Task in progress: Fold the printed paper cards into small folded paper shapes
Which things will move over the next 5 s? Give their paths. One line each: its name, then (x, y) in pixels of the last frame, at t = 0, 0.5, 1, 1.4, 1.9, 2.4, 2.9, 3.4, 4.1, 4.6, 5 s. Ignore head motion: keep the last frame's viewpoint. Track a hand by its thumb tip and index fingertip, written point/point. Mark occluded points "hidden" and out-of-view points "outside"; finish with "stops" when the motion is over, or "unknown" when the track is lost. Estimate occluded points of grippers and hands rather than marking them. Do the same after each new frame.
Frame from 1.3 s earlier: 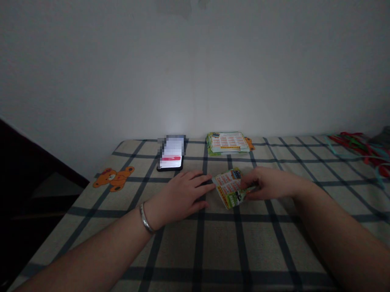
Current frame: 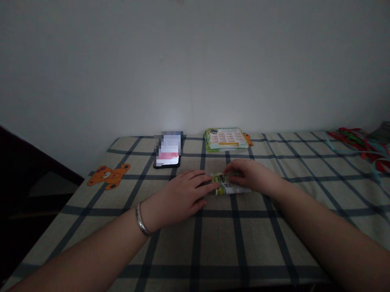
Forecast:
green and white printed paper card: (229, 184) (227, 184) (226, 183) (220, 180) (214, 181) stops
left hand: (204, 200)/(219, 186) (213, 201)/(219, 185) (216, 194)/(219, 187) (210, 190)/(213, 187) (205, 196)/(208, 185) (206, 193)/(208, 181) (204, 193)/(204, 182) (204, 193)/(203, 181) (208, 193)/(214, 179) stops
right hand: (230, 179)/(226, 176) (228, 176)/(228, 176) (238, 194)/(232, 188) (233, 189)/(228, 187) (224, 190)/(218, 183) (223, 190)/(219, 183) (222, 188)/(217, 180) (222, 188)/(218, 181) (221, 188)/(218, 182) (221, 188)/(218, 181) (225, 192)/(214, 188)

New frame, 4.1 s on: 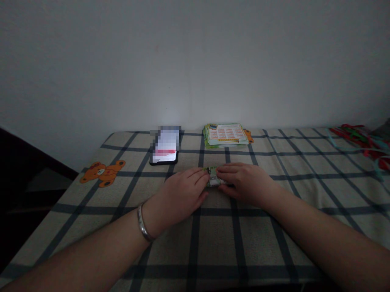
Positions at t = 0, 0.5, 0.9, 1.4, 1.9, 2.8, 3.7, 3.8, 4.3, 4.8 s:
left hand: (206, 191)/(212, 177) (206, 190)/(211, 178) (207, 190)/(211, 178) (204, 190)/(213, 180) (206, 189)/(210, 182) (202, 175)/(203, 169) (200, 171)/(202, 166) (199, 171)/(202, 166) (198, 169)/(204, 166) (197, 170)/(206, 168)
right hand: (220, 186)/(217, 179) (220, 185)/(217, 178) (224, 190)/(213, 186) (224, 189)/(217, 187) (222, 183)/(219, 182) (214, 183)/(211, 173) (217, 173)/(215, 165) (217, 173)/(218, 166) (219, 169)/(219, 167) (218, 170)/(217, 168)

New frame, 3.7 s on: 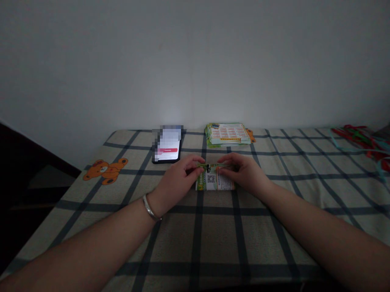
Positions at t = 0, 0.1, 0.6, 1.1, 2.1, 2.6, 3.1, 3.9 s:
right hand: (219, 172)/(217, 164) (219, 171)/(220, 165) (221, 168)/(221, 166) (220, 168)/(219, 167) (222, 167)/(223, 165) (223, 165)/(226, 163) (222, 166)/(221, 162) (223, 166)/(219, 165)

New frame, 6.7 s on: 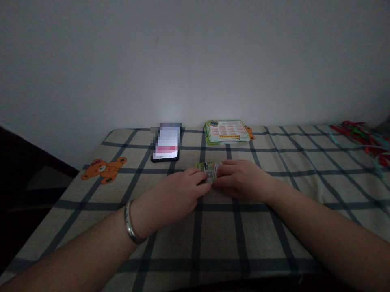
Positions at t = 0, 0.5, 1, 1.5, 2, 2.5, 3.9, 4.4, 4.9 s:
left hand: (197, 194)/(209, 191) (196, 193)/(206, 192) (190, 190)/(202, 191) (188, 189)/(200, 191) (188, 187)/(196, 191) (203, 187)/(202, 187) (210, 178)/(207, 180) (204, 171)/(204, 174) (202, 172)/(203, 173)
right hand: (222, 188)/(217, 188) (234, 187)/(225, 192) (235, 187)/(230, 194) (241, 185)/(234, 191) (242, 182)/(239, 190) (227, 185)/(224, 180) (225, 178)/(222, 179) (231, 172)/(227, 172) (227, 175)/(227, 169)

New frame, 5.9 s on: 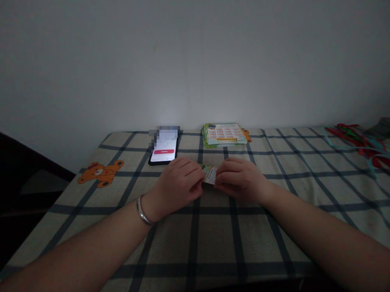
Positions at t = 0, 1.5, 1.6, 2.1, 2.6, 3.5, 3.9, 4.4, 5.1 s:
green and white printed paper card: (210, 174) (212, 172) (212, 172) (213, 178) (215, 175) (217, 182) (216, 180) (214, 179) (212, 178)
left hand: (197, 180)/(200, 181) (192, 177)/(195, 178) (192, 176)/(194, 178) (199, 183)/(202, 181) (197, 176)/(201, 170) (203, 188)/(211, 184) (201, 186)/(209, 184) (199, 185)/(207, 184) (195, 184)/(206, 182)
right hand: (217, 186)/(218, 186) (226, 181)/(231, 181) (228, 180)/(234, 181) (226, 196)/(221, 194) (229, 180)/(220, 178) (226, 196)/(222, 197) (224, 189)/(222, 192) (217, 179)/(218, 178) (220, 185)/(214, 180)

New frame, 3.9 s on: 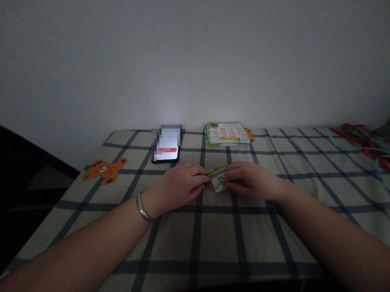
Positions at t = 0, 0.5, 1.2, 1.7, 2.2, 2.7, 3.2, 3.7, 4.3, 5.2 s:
left hand: (203, 184)/(212, 183) (201, 184)/(209, 182) (197, 183)/(208, 181) (199, 184)/(211, 181) (200, 183)/(209, 179) (201, 183)/(210, 181) (201, 185)/(212, 180) (203, 185)/(212, 179) (205, 183)/(213, 172) (206, 180)/(209, 173)
right hand: (227, 188)/(225, 191) (219, 177)/(220, 177) (223, 184)/(217, 179) (222, 181)/(215, 176) (221, 179)/(215, 174) (220, 179)/(214, 175) (220, 179)/(215, 174) (220, 178)/(214, 168) (221, 182)/(217, 172) (222, 182)/(213, 170)

